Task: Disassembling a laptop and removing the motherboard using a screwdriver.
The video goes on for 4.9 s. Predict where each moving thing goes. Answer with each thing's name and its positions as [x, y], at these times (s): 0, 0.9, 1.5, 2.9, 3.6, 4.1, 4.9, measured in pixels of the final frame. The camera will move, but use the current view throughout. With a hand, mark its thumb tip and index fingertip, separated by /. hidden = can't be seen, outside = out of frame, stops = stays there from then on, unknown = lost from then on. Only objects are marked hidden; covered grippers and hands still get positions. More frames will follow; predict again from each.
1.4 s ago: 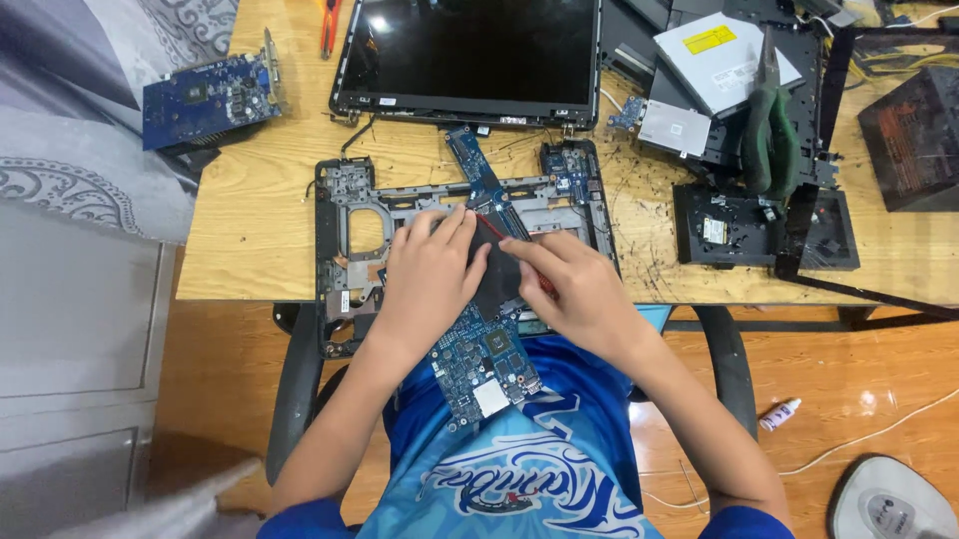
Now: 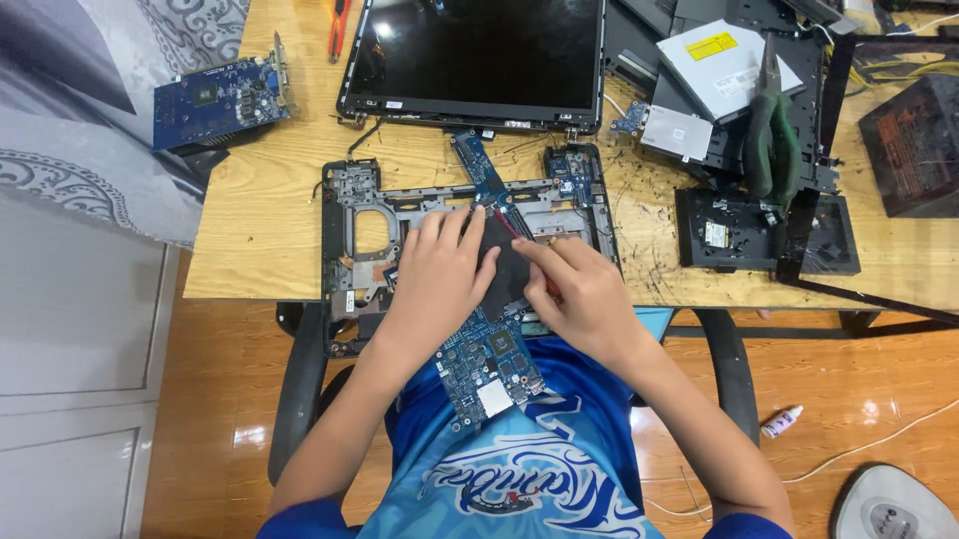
red screwdriver: [529, 253] [522, 254] [525, 249] [521, 248] [522, 247] [516, 247] [511, 240]
left hand: [495, 255]/[477, 209] [496, 259]/[473, 214] [496, 259]/[478, 215] [499, 259]/[477, 208] [496, 258]/[475, 208] [490, 256]/[467, 206] [472, 247]/[457, 236]
right hand: [534, 273]/[519, 243] [517, 275]/[519, 227] [515, 272]/[524, 234] [516, 268]/[530, 221] [519, 267]/[534, 218] [512, 262]/[517, 219] [512, 260]/[514, 211]

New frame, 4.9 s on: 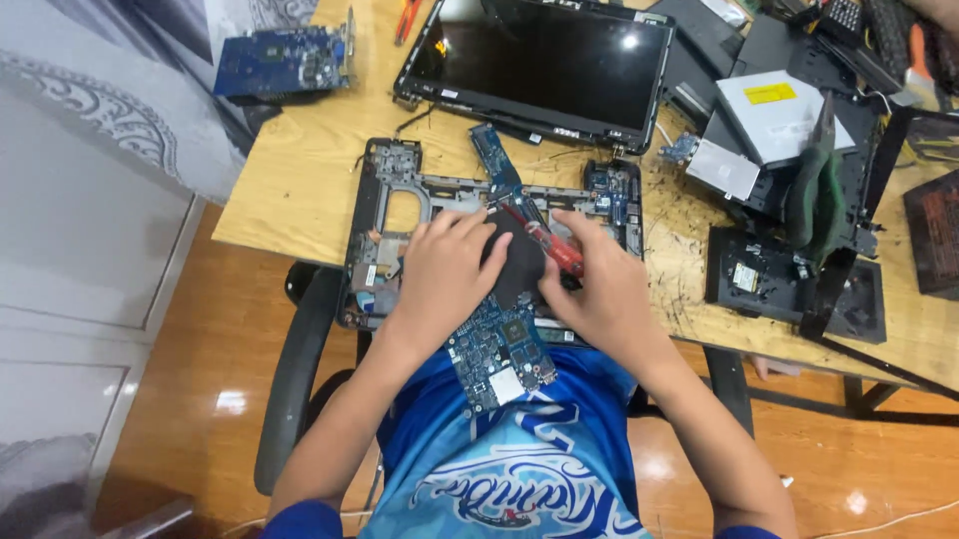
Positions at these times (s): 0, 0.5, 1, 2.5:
blue laptop motherboard: [491, 286] [484, 286] [491, 294] [439, 351]
red screwdriver: [550, 241] [545, 240] [569, 222] [590, 263]
left hand: [507, 243]/[493, 230] [479, 243]/[461, 213] [492, 248]/[470, 232] [455, 309]/[460, 291]
right hand: [546, 261]/[559, 212] [545, 259]/[543, 231] [568, 240]/[573, 217] [578, 254]/[576, 250]

